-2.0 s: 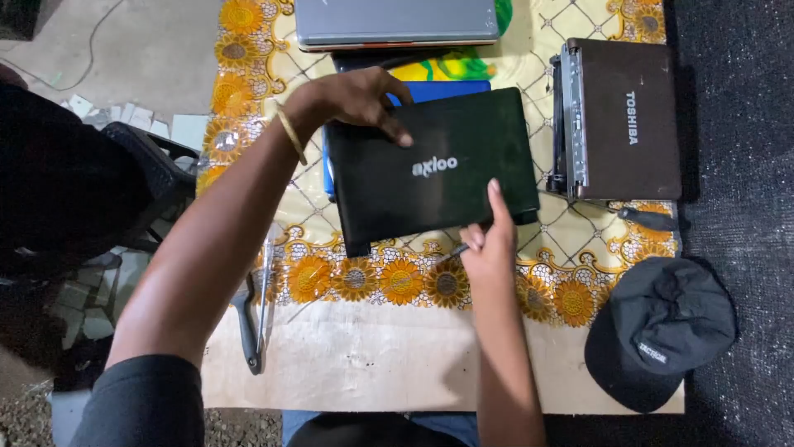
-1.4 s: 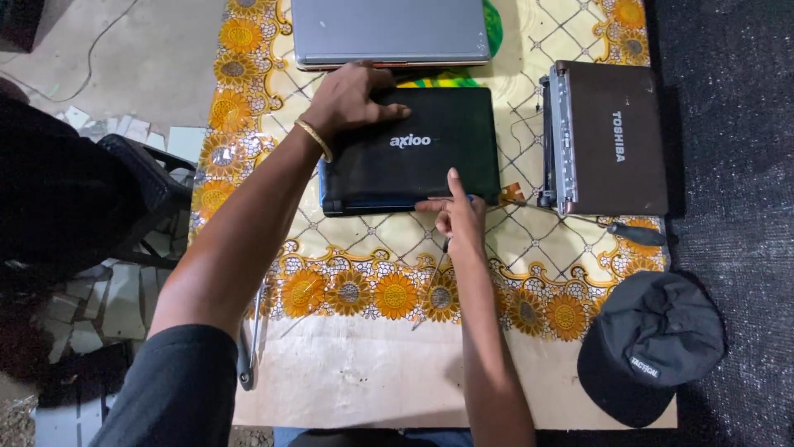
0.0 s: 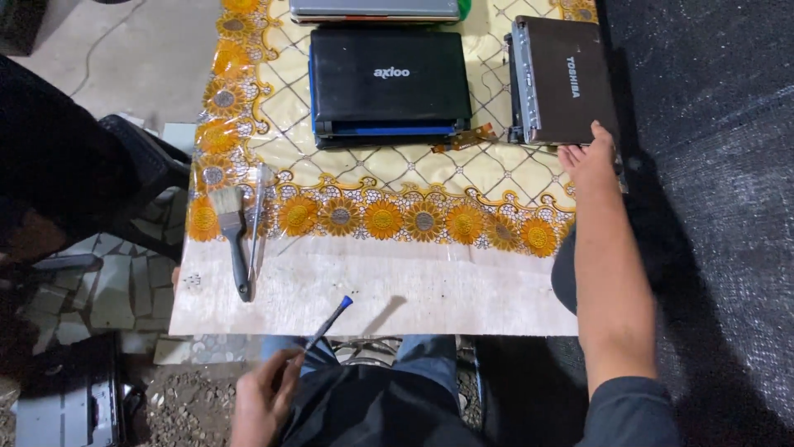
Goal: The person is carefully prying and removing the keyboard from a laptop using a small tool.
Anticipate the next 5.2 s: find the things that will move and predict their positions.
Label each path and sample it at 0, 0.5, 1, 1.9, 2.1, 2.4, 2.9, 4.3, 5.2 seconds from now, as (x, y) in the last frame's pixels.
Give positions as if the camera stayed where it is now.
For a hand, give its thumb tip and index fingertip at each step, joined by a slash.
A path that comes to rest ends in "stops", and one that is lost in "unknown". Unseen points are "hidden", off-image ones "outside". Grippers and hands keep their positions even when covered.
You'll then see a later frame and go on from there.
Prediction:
blue and black screwdriver: (316, 337) (332, 357) (327, 362) (251, 195) (237, 163) (223, 176) (211, 225) stops
brown Toshiba laptop: (567, 79) (571, 76) (571, 73) (544, 264) (498, 306) (499, 314) (451, 279) (388, 284) (429, 297)
left hand: (301, 363)/(304, 367) (315, 383)/(320, 382) (312, 391)/(316, 385) (234, 215)/(241, 220) (228, 187)/(227, 178) (202, 210)/(215, 204) (218, 249)/(209, 239) (376, 255)/(373, 227) (359, 313)/(354, 294)
right hand: (597, 121)/(581, 144) (592, 113)/(580, 133) (598, 89)/(586, 111) (602, 314)/(596, 278) (558, 348)/(548, 321) (557, 359)/(548, 328) (511, 310)/(502, 285) (371, 329)/(364, 340) (443, 339)/(458, 336)

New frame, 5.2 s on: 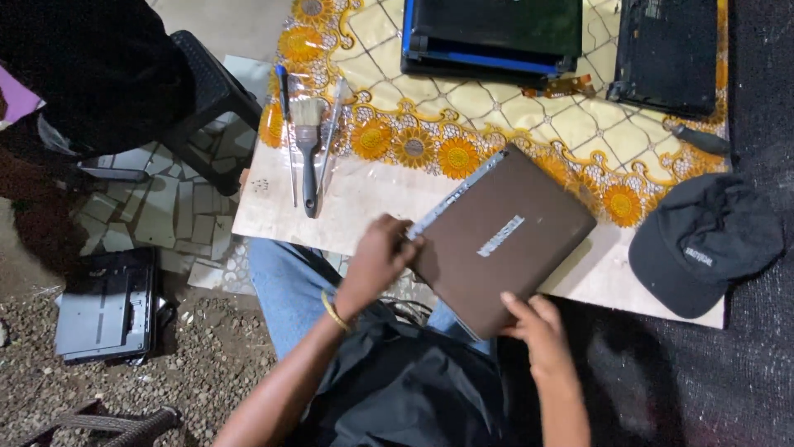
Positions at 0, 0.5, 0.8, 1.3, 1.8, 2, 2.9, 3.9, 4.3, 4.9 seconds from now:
brown Toshiba laptop: (499, 240) (528, 224) (528, 222) (530, 223) (526, 221) (508, 221) (442, 205) (435, 194) (436, 192) (415, 182)
left hand: (419, 245)/(414, 227) (498, 281)/(483, 245) (505, 264)/(479, 235) (491, 260)/(479, 234) (514, 299)/(508, 265) (536, 331)/(526, 268) (450, 280)/(449, 232) (424, 233)/(440, 210) (412, 215)/(442, 202) (388, 124)/(417, 120)
right hand: (500, 290)/(512, 293) (550, 251)/(568, 237) (547, 249)/(571, 236) (577, 249)/(586, 240) (584, 245)/(591, 237) (571, 258)/(570, 237) (454, 278)/(467, 251) (428, 259)/(461, 257) (423, 236)/(429, 218) (397, 246)/(410, 205)

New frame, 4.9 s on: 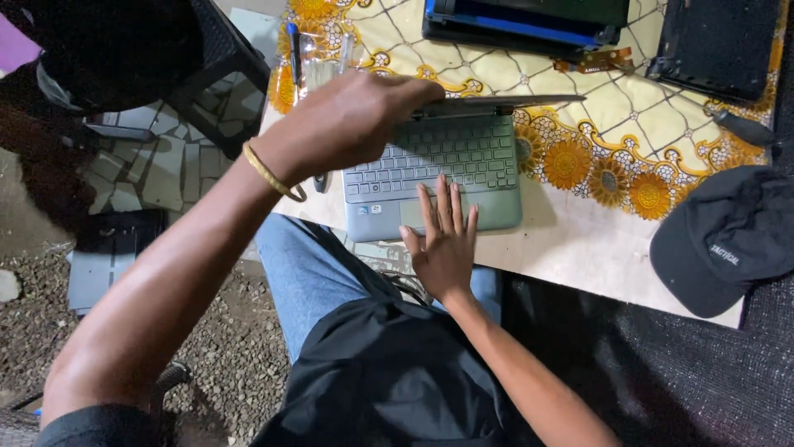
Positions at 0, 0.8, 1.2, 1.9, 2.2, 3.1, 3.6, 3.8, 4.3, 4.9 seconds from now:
brown Toshiba laptop: (431, 161) (430, 121) (429, 118) (429, 118) (453, 133) stops
right hand: (406, 226)/(422, 184) (405, 224)/(424, 182) (473, 202)/(497, 170) (506, 154)/(520, 150) (511, 202)/(532, 195) (531, 169)/(546, 161) stops

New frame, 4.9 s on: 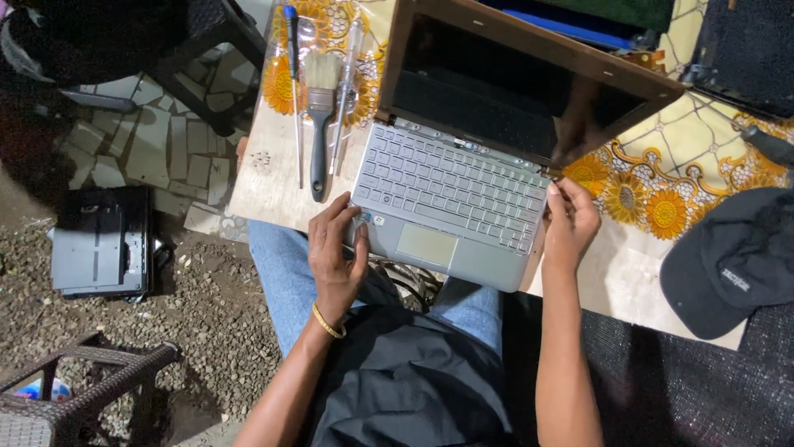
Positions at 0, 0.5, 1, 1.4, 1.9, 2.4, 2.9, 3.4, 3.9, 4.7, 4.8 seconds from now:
left hand: (365, 227)/(360, 209) (366, 226)/(361, 209) (365, 226)/(361, 209) (365, 226)/(361, 209) (365, 226)/(361, 209) (369, 222)/(363, 202) (424, 195)/(400, 145) (424, 191)/(373, 133) (420, 193)/(373, 126) (408, 202)/(381, 152) (408, 201)/(381, 151)
right hand: (547, 186)/(558, 177) (553, 184)/(558, 175) (544, 180)/(555, 173) (540, 184)/(554, 176) (544, 183)/(555, 176) (535, 202)/(561, 177) (534, 206)/(561, 177) (535, 206)/(560, 178) (535, 205)/(560, 177) (539, 186)/(556, 177) (541, 187)/(557, 178)

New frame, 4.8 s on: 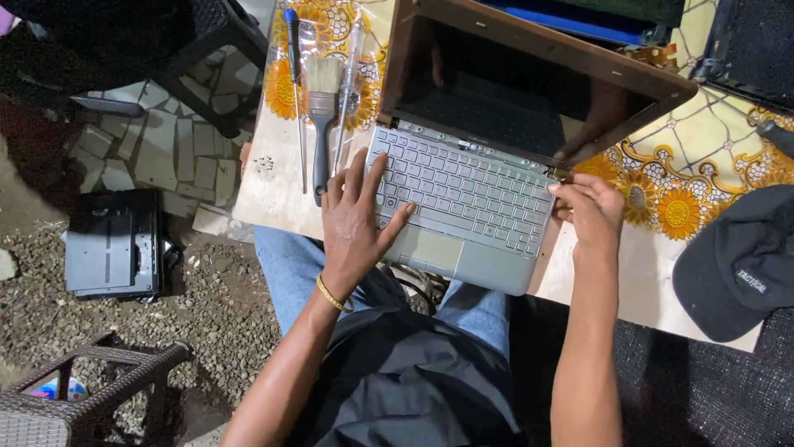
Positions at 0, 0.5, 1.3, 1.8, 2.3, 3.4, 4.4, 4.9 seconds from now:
clear-handled screwdriver: (349, 89) (349, 89) (349, 89) (349, 89) (349, 89) (349, 89) (310, 58) (364, 280)
left hand: (412, 205)/(385, 154) (413, 205)/(385, 154) (407, 207)/(370, 158) (397, 225)/(368, 185) (395, 220)/(371, 194) (422, 258)/(433, 227) (329, 114)/(324, 123) (399, 265)/(399, 268)
right hand: (548, 188)/(565, 178) (553, 187)/(563, 177) (544, 186)/(562, 177) (519, 243)/(551, 218) (538, 284)/(543, 263) (532, 243)/(496, 237) (499, 239)/(487, 247) (506, 237)/(487, 247)

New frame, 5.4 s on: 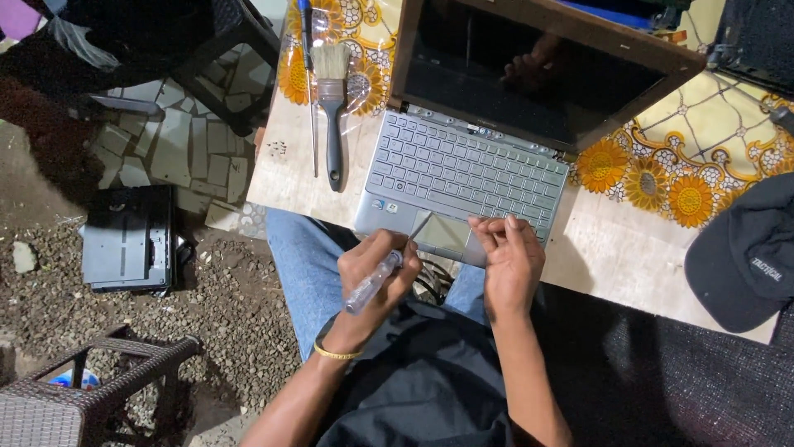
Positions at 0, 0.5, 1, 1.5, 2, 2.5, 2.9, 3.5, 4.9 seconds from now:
clear-handled screwdriver: (388, 266) (407, 221) (395, 283) (378, 259) (366, 250) (356, 276) (347, 272) (341, 269) (343, 248)
left hand: (417, 250)/(413, 253) (435, 224)/(425, 227) (417, 263)/(418, 256) (408, 240)/(412, 236) (397, 238)/(391, 234) (383, 256)/(384, 238) (377, 246)/(376, 234) (373, 246)/(370, 229) (342, 264)/(343, 262)
right hand: (514, 218)/(495, 228) (509, 217)/(491, 231) (499, 217)/(484, 229) (448, 212)/(450, 196) (448, 211)/(453, 203) (447, 212)/(452, 203) (445, 213)/(452, 204) (389, 219)/(386, 212) (411, 204)/(408, 180)

